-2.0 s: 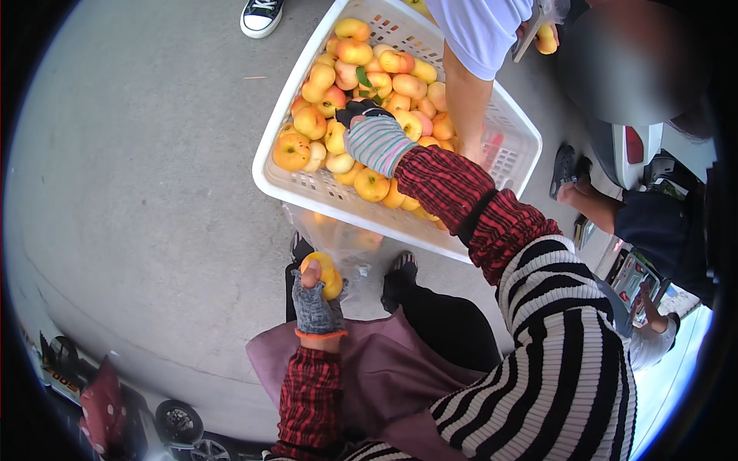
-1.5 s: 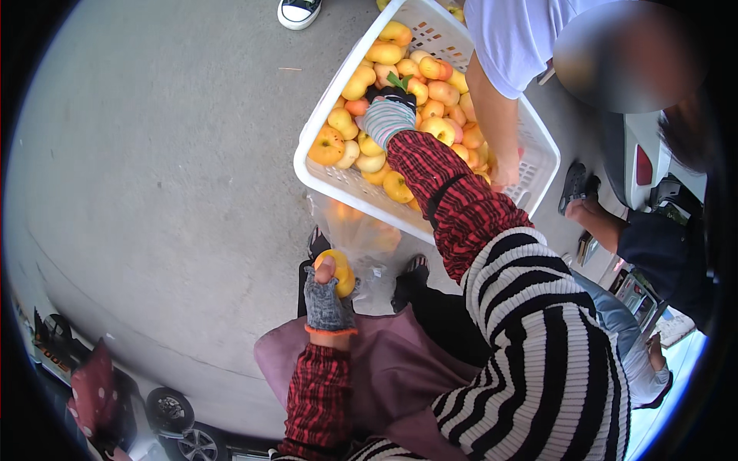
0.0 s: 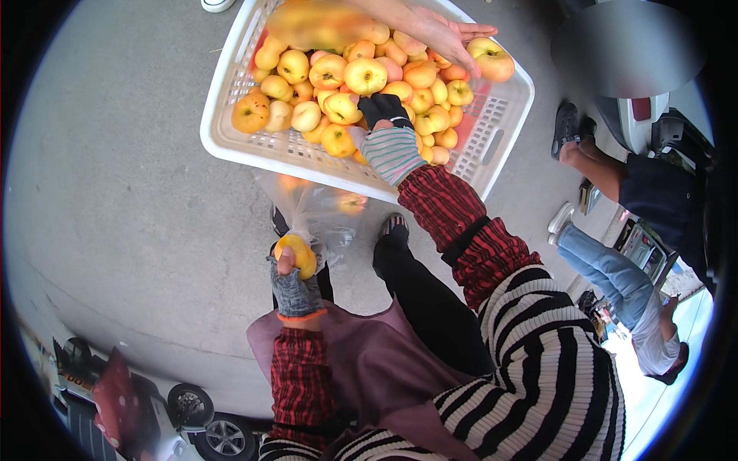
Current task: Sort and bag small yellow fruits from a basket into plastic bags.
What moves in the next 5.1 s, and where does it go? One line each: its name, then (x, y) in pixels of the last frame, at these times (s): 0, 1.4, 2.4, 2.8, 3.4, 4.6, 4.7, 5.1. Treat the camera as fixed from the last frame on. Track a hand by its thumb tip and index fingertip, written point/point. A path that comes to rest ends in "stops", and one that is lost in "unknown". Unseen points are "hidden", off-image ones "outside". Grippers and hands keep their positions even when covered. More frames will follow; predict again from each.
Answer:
bitten yellow peach: (295, 256) (283, 244) (273, 264) (273, 249) (267, 242) (304, 247) (306, 247) (295, 250)
clear plastic bag of peaches: (317, 211) (311, 207) (289, 207) (277, 199) (268, 191) (286, 195) (287, 193) (278, 195)
left hand: (282, 251)/(292, 237) (267, 239)/(283, 225) (263, 260)/(296, 240) (253, 244)/(280, 229) (247, 233)/(269, 222) (290, 239)/(309, 231) (292, 239)/(312, 231) (279, 243)/(303, 231)
right hand: (358, 130)/(362, 104) (343, 152)/(346, 126) (319, 238)/(321, 221) (299, 41)/(309, 23) (289, 64)/(296, 53) (263, 114)/(269, 79) (267, 112)/(279, 81) (332, 126)/(340, 93)

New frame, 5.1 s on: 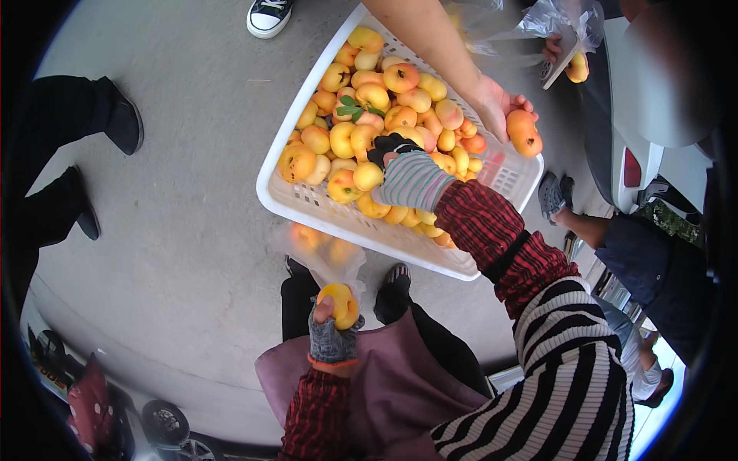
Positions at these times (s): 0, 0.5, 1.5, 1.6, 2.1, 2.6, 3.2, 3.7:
bitten yellow peach: (338, 305) (309, 301) (320, 304) (313, 303) (319, 340) outside outside hidden
clear plastic bag of peaches: (324, 251) (312, 244) (332, 250) (334, 252) (343, 270) (350, 339) (570, 427) (573, 428)
yellow flat peach: hidden (338, 106) (398, 191) (403, 205) (345, 297) (347, 274) hidden hidden
left hand: (326, 299)/(343, 287) (296, 296)/(314, 284) (305, 305)/(323, 283) (296, 306)/(312, 283) (295, 344)/(324, 319) outside/(389, 450) unknown
right hand: (382, 192)/(389, 159) (331, 106)/(339, 82) (404, 214)/(413, 189) (406, 223)/(409, 197) (349, 293)/(341, 296) (326, 338)/(322, 321) (481, 368)/(480, 349) (538, 398)/(544, 372)

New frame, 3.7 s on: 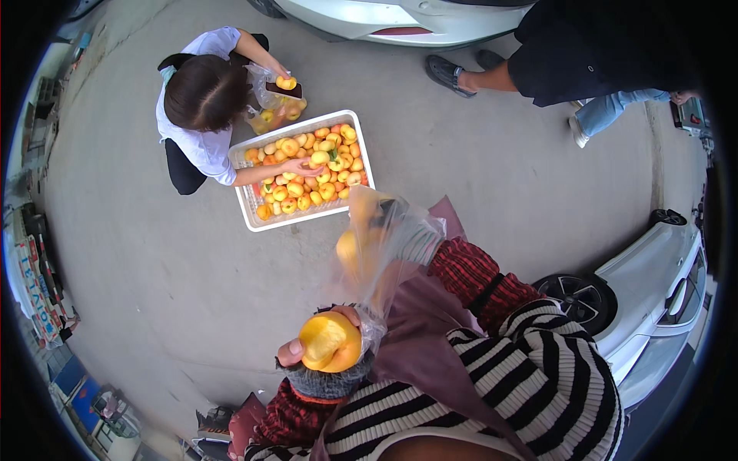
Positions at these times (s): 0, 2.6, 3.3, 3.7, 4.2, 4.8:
bitten yellow peach: (330, 341) (296, 329) (283, 326) (286, 333) (286, 347) (385, 294)
clear plastic bag of peaches: (371, 248) (304, 244) (302, 236) (304, 249) (334, 249) (406, 254)
yellow-orange flat peach: hidden (295, 151) (279, 154) (310, 229) hidden hidden
left hand: (287, 347)/(350, 319) (274, 336)/(307, 317) (257, 330)/(296, 316) (257, 335)/(299, 318) (256, 346)/(292, 325) (361, 289)/(392, 278)
right hand: (377, 242)/(375, 221) (305, 147)/(295, 140) (286, 162)/(301, 151) (311, 228)/(315, 203) (379, 253)/(389, 244) (422, 305)/(409, 296)

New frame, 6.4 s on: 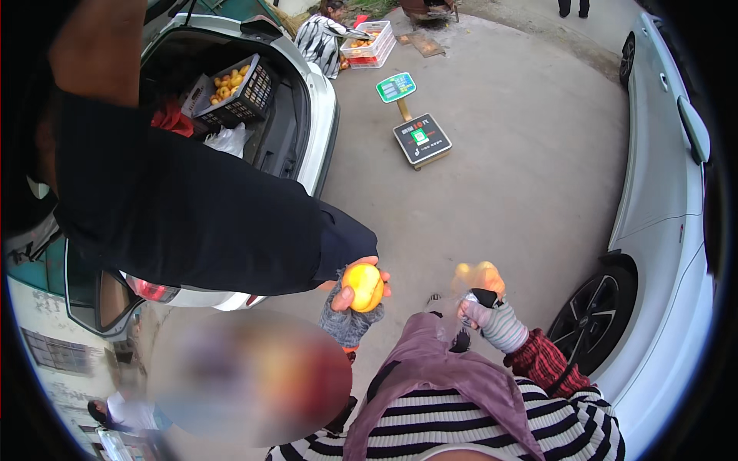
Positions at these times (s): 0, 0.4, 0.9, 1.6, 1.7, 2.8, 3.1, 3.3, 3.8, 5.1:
bitten yellow peach: (362, 287) (395, 120) (332, 62) (250, 108) (248, 109) (201, 139) (198, 142) (209, 139) (234, 139) (207, 61)
clear plastic bag of peaches: (476, 282) (456, 167) (399, 91) (240, 116) (236, 120) (226, 132) (218, 127) (219, 127) (232, 132) (231, 131)
left hand: (349, 284)/(375, 262) (380, 127)/(413, 112) (311, 65)/(346, 61) (254, 97)/(254, 110) (250, 98)/(252, 111) (196, 139)/(203, 141) (194, 142)/(197, 144) (207, 138)/(210, 141) (233, 134)/(234, 143) (208, 63)/(205, 67)
right hand: (467, 304)/(464, 315) (464, 158)/(465, 163) (386, 84)/(386, 87) (228, 99)/(227, 102) (223, 103)/(223, 105) (214, 119)/(216, 121) (198, 113)/(202, 116) (198, 113)/(202, 116) (212, 114)/(218, 114) (231, 85)/(230, 84)

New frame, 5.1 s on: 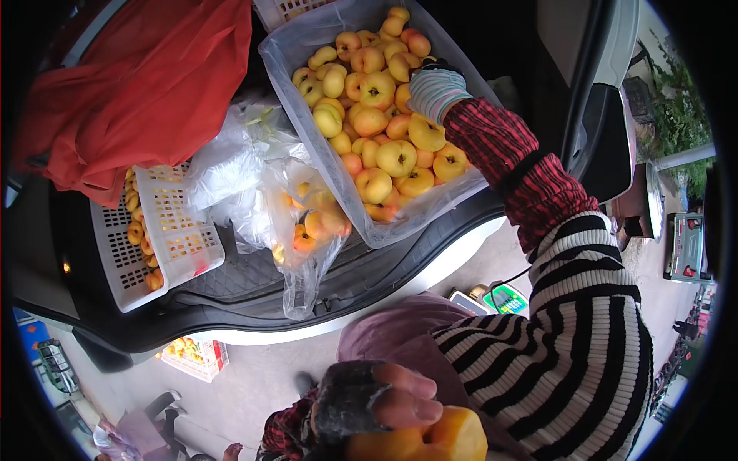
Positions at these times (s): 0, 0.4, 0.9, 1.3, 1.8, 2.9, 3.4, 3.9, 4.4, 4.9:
bitten yellow peach: (432, 439) (469, 450) outside outside (313, 385) (314, 399) (307, 360) (308, 300) (286, 295) (298, 290)
peach with brown blemish: hidden hidden (431, 85) (428, 115) (402, 141) (245, 244) (261, 255) stops
large yellow peach: (427, 130) (427, 130) (427, 130) hidden hidden hidden hidden hidden (429, 95) hidden
left hand: (417, 448)/(402, 395) outside/(389, 433) outside/(369, 433) outside/(355, 455) (365, 407)/(292, 347) (323, 402)/(314, 393) (315, 367)/(306, 348) (314, 305)/(267, 287) (291, 293)/(280, 287) (279, 284)/(276, 279)
right hand: (420, 94)/(422, 80) (415, 98)/(418, 85) (463, 74)/(436, 76) (453, 119)/(413, 111) (418, 159)/(389, 116) (253, 252)/(242, 239) (273, 264)/(272, 254) (417, 164)/(428, 146) (432, 118)/(444, 99) (391, 63)/(395, 47)

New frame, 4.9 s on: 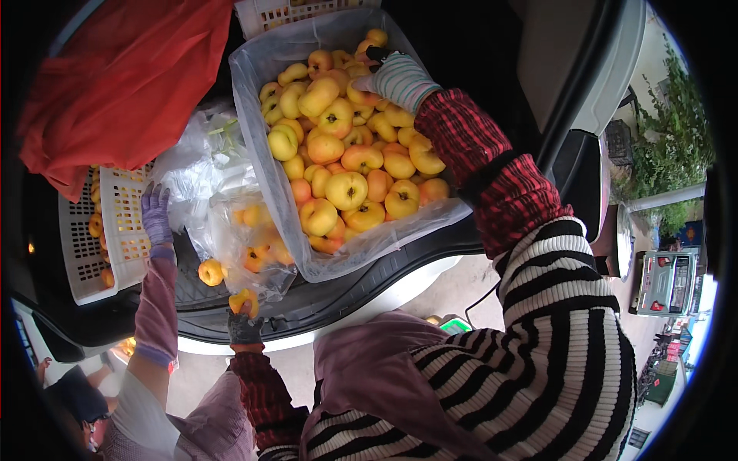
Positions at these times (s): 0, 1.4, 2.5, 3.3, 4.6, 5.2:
bitten yellow peach: (243, 303) (241, 332) (198, 354) (214, 361) (207, 373) (218, 375)
clear plastic bag of peaches: (254, 244) (237, 258) (252, 242) (243, 261) (209, 276) (212, 273)
orange peach with dark stem split: (432, 191) hidden hidden hidden (232, 279) (230, 278)
left hand: (224, 294)/(223, 288) (252, 336)/(237, 322) (200, 375)/(192, 330) (219, 387)/(205, 336) (211, 393)/(208, 345) (223, 400)/(217, 344)
right hand: (361, 85)/(371, 68) (297, 132)/(292, 136) (414, 182)/(422, 177) (443, 198)/(451, 184) (249, 271)/(256, 270) (237, 288)/(246, 280)

